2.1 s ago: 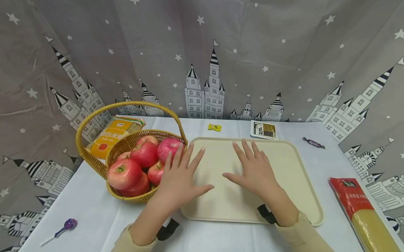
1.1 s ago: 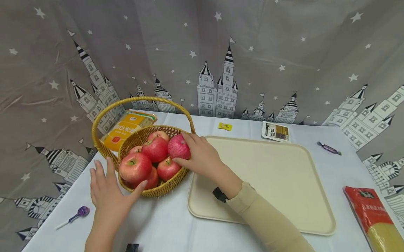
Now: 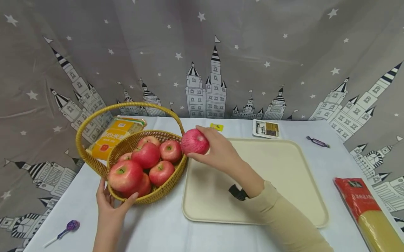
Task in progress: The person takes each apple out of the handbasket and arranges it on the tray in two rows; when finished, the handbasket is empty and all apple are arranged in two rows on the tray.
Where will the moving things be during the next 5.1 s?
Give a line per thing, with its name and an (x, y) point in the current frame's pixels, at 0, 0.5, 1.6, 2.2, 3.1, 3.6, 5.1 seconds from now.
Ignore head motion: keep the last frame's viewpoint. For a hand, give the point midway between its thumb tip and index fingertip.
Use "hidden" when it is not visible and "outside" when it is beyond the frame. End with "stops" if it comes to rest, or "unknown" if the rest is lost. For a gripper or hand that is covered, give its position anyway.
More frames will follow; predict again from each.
deep pink apple: (194, 142) (280, 140) (291, 143) stops
red apple: (146, 155) (146, 155) (146, 155) (146, 155) (159, 149) hidden (262, 144)
right hand: (186, 140) (269, 137) (277, 137) (176, 147) (151, 150) unknown

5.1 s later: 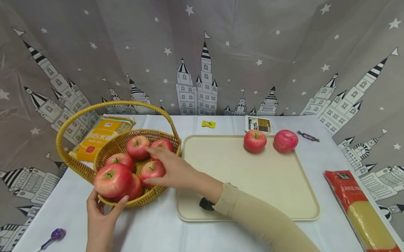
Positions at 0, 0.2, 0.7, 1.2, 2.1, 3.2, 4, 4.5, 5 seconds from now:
red apple: (113, 181) (113, 181) (116, 179) (188, 147) (225, 140) stops
red apple: (152, 173) (152, 173) (152, 173) (152, 173) (152, 173) (151, 173) (186, 143) (190, 141) (192, 141)

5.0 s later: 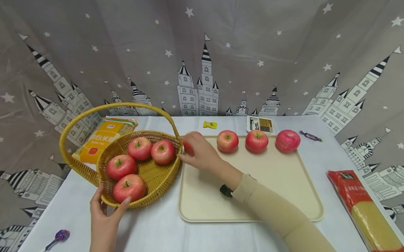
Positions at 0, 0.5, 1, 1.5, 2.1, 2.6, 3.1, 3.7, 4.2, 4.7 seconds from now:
red apple: (129, 189) (129, 189) (128, 183) (206, 160) (294, 167) (297, 168) stops
right hand: (171, 147) (126, 178) (118, 181) (195, 159) (282, 162) (286, 163) (285, 163) (240, 146) (152, 154) (152, 152)

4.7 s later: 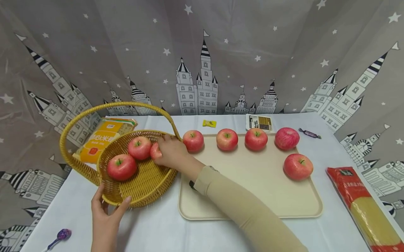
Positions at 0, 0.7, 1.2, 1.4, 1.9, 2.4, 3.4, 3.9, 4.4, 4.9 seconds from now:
red apple: (160, 152) (178, 155) (253, 163) (259, 165) stops
red apple: (140, 148) (140, 148) (140, 148) (140, 148) (140, 148) (140, 148) (139, 147) (139, 148) (142, 148) (203, 152)
right hand: (152, 152) (169, 153) (240, 159) (247, 161) (246, 153) (199, 148) (130, 142) (133, 147) (136, 146) (196, 151)

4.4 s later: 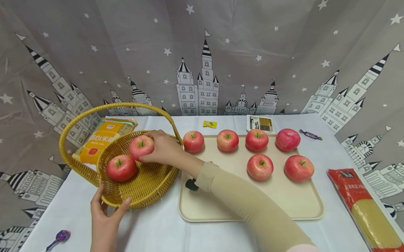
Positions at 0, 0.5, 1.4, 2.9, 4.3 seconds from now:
red apple: (142, 148) (204, 153) (223, 166) stops
red apple: (121, 168) (121, 168) (121, 168) (119, 167) (189, 169)
right hand: (136, 146) (197, 152) (215, 164) (114, 166) (181, 167)

